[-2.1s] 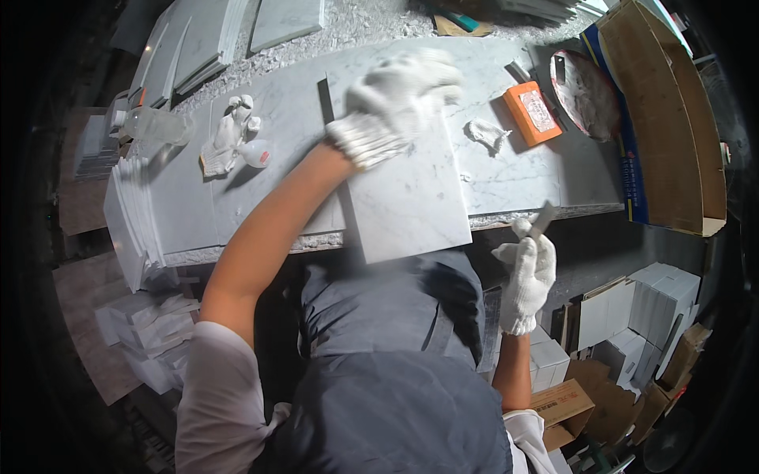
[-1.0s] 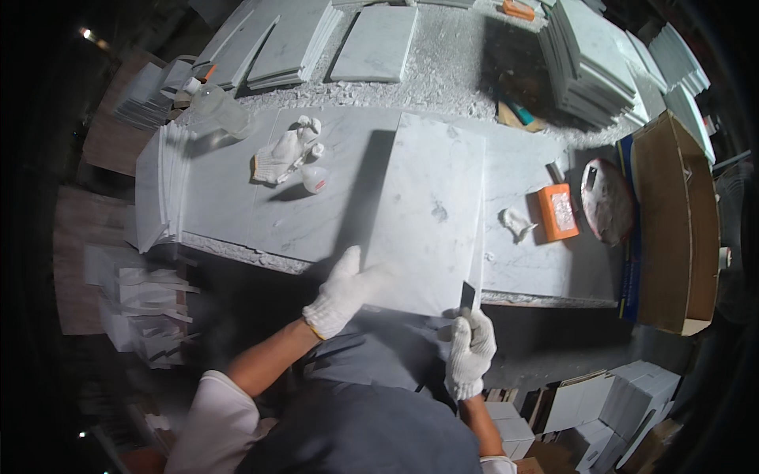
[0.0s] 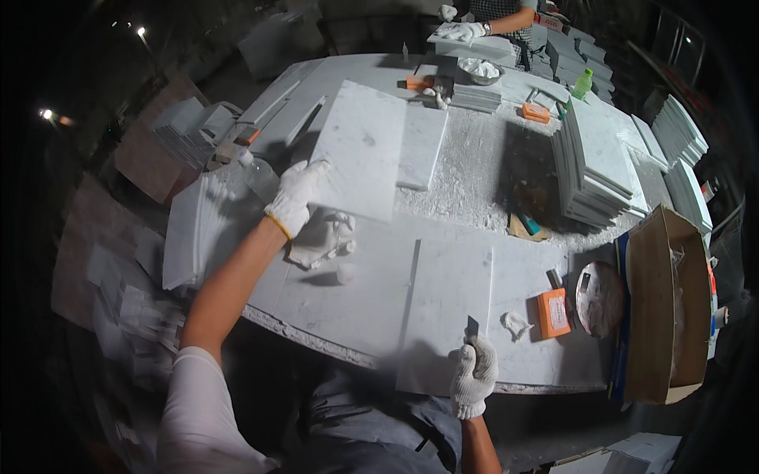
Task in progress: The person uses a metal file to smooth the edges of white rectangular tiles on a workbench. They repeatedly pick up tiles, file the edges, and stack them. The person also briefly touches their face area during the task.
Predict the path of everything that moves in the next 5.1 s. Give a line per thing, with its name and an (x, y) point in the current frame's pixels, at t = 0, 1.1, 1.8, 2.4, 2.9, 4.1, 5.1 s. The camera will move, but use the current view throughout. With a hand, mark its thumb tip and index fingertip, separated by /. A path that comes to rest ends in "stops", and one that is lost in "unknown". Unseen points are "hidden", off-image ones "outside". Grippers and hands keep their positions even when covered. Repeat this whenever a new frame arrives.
white marble tile with dark spot: (362, 148) (292, 117) (285, 126) stops
flat metal file blade: (471, 329) (449, 349) (448, 329) (525, 372) (539, 395) (530, 394) (522, 390)
left hand: (325, 162)/(328, 163) (295, 128)/(285, 130) (349, 155)/(354, 142) (461, 316)/(476, 288) (447, 430)/(484, 394) (395, 407)/(396, 397) (406, 383)/(409, 384)
right hand: (466, 349)/(469, 339) (442, 362)/(450, 351) (451, 342)/(455, 333) (513, 381)/(519, 371) (523, 405)/(525, 396) (516, 405)/(515, 398) (508, 404)/(501, 397)

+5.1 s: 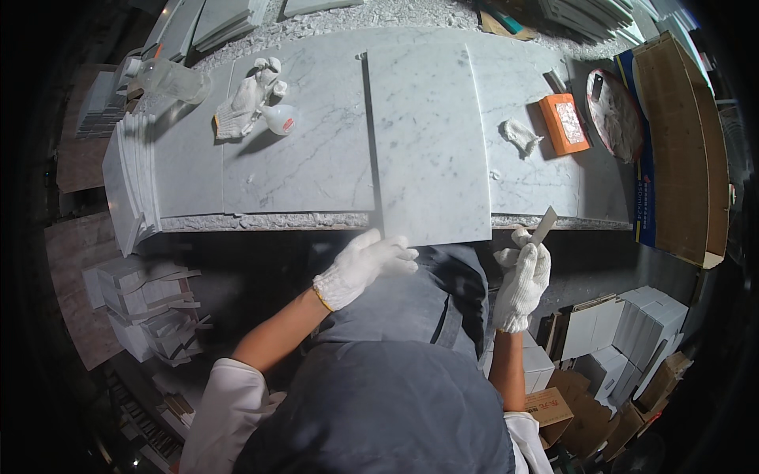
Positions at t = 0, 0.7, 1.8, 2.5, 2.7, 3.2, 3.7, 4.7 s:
white marble tile: (428, 145) (408, 151) (392, 155) (405, 155) (402, 154) (407, 153) stops
flat metal file blade: (543, 226) (471, 232) (465, 241) (380, 95) (412, 28) (519, 62) (616, 124) (625, 138)
small white cloth scrap: (521, 137) (521, 137) (521, 137) (521, 137) (521, 137) (521, 137) (521, 137) (435, 64)
left hand: (398, 239)/(404, 238) (366, 246)/(381, 247) (364, 252)/(356, 222) (391, 247)/(410, 240) (393, 246)/(406, 242) (398, 250)/(407, 246) (382, 284)/(392, 278) (364, 168)/(362, 144)
right hand: (531, 246)/(520, 238) (476, 250)/(468, 247) (461, 265)/(451, 257) (396, 127)/(387, 134) (402, 58)/(400, 62) (647, 138)/(646, 128) (611, 148)/(620, 132) (437, 64)/(447, 62)

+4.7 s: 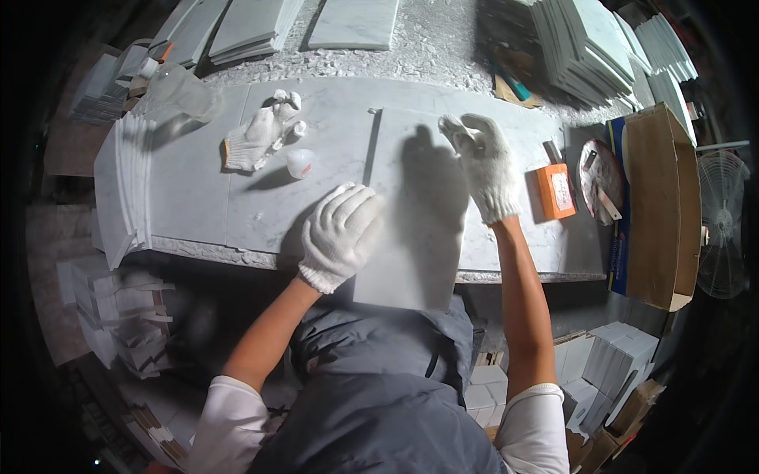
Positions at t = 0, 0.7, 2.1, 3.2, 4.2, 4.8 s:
small white cloth scrap: (454, 130) (435, 116) (438, 155) (408, 323) (529, 294) (509, 301)
left hand: (375, 221)/(377, 199) (380, 225)/(383, 203) (377, 224)/(381, 204) (349, 312)/(350, 301) (363, 287)/(365, 290) (358, 273)/(367, 268)
right hand: (455, 129)/(461, 125) (451, 140)/(444, 127) (460, 181)/(449, 158) (425, 318)/(419, 307) (523, 237)/(529, 218) (530, 224)/(528, 212)

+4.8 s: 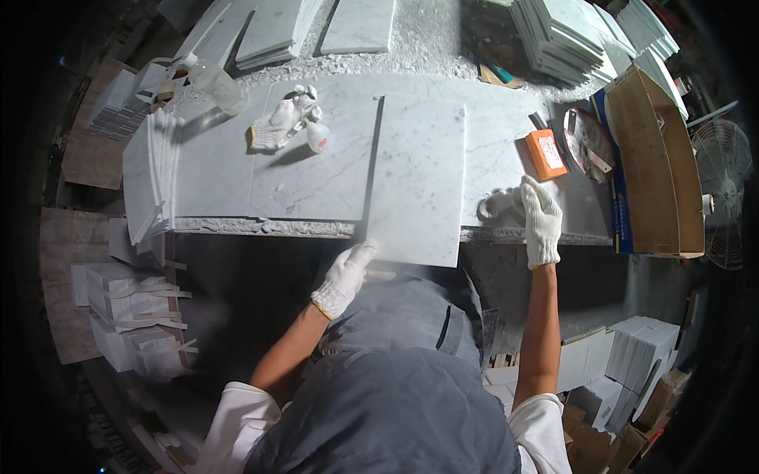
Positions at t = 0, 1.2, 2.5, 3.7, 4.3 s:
white marble tile: (419, 178) (417, 179) (419, 182) (420, 161) (420, 161)
white marker pen: (537, 121) (537, 121) hidden (484, 217) (585, 208)
left hand: (370, 243)/(379, 243) (371, 246)/(383, 250) (377, 255)/(381, 268) (447, 255)/(424, 240) (427, 245)/(418, 250)
right hand: (526, 186)/(524, 178) (507, 175)/(513, 161) (536, 118)/(536, 114) (451, 216)/(438, 222) (598, 174)/(569, 179)

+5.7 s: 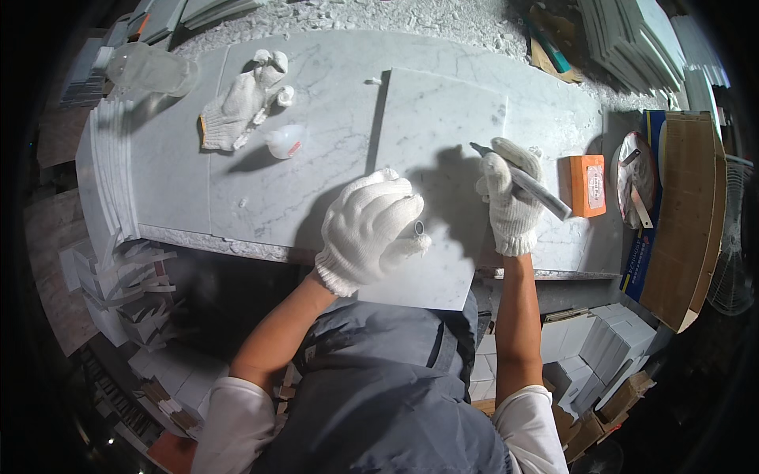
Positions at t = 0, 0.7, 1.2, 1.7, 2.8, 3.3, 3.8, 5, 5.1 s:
white marble tile: (435, 184) (434, 194) (433, 200) (423, 198) (442, 208) (432, 204) stops
white marker pen: (522, 180) (531, 259) (589, 235) (544, 250) (576, 322) (537, 306) (548, 311) (486, 351) (481, 351)
gray marker cap: (417, 229) (403, 221) (389, 201) (445, 168) (382, 195) (461, 145) hidden hidden hidden
left hand: (428, 238)/(416, 201) (419, 227)/(408, 197) (408, 215)/(397, 189) (443, 187)/(448, 147) (411, 221)/(403, 176) (474, 163)/(467, 131) (450, 103)/(466, 105) (393, 332)/(379, 297) (390, 330)/(377, 297)
right hand: (487, 159)/(501, 144) (510, 232)/(510, 214) (582, 205)/(582, 184) (537, 231)/(533, 205) (571, 304)/(576, 266) (524, 291)/(529, 256) (539, 297)/(539, 262) (459, 332)/(460, 317) (454, 334)/(454, 319)

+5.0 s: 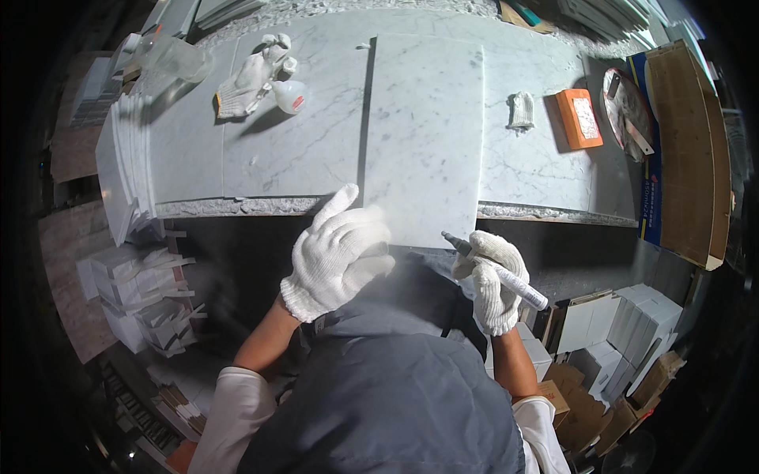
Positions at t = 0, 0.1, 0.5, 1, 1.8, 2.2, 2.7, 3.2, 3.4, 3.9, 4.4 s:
white marble tile: (423, 142) (423, 142) (423, 142) (423, 142) (423, 142) (423, 142) (425, 139) (444, 124) (434, 49) outside outside
white marker pen: (497, 271) (492, 273) (492, 275) (469, 278) (438, 179) (340, 86) (325, 73) stops
gray marker cap: hidden hidden (385, 253) (409, 269) (385, 212) (319, 118) (313, 105) stops
left hand: (397, 266)/(382, 234) (395, 266)/(381, 236) (384, 269)/(370, 237) (400, 281)/(398, 251) (390, 243)/(363, 201) (349, 242)/(336, 227) (385, 225)/(394, 235) (364, 227)/(381, 236) (238, 174)/(237, 169) (209, 138)/(192, 136) (214, 145)/(196, 140)
right hand: (467, 260)/(465, 244) (462, 264)/(460, 247) (474, 272)/(461, 244) (442, 279)/(426, 261) (407, 181)/(399, 192) (365, 104)/(376, 96) (467, 228)/(451, 226) (474, 220)/(471, 194) (475, 147)/(461, 127) outside outside

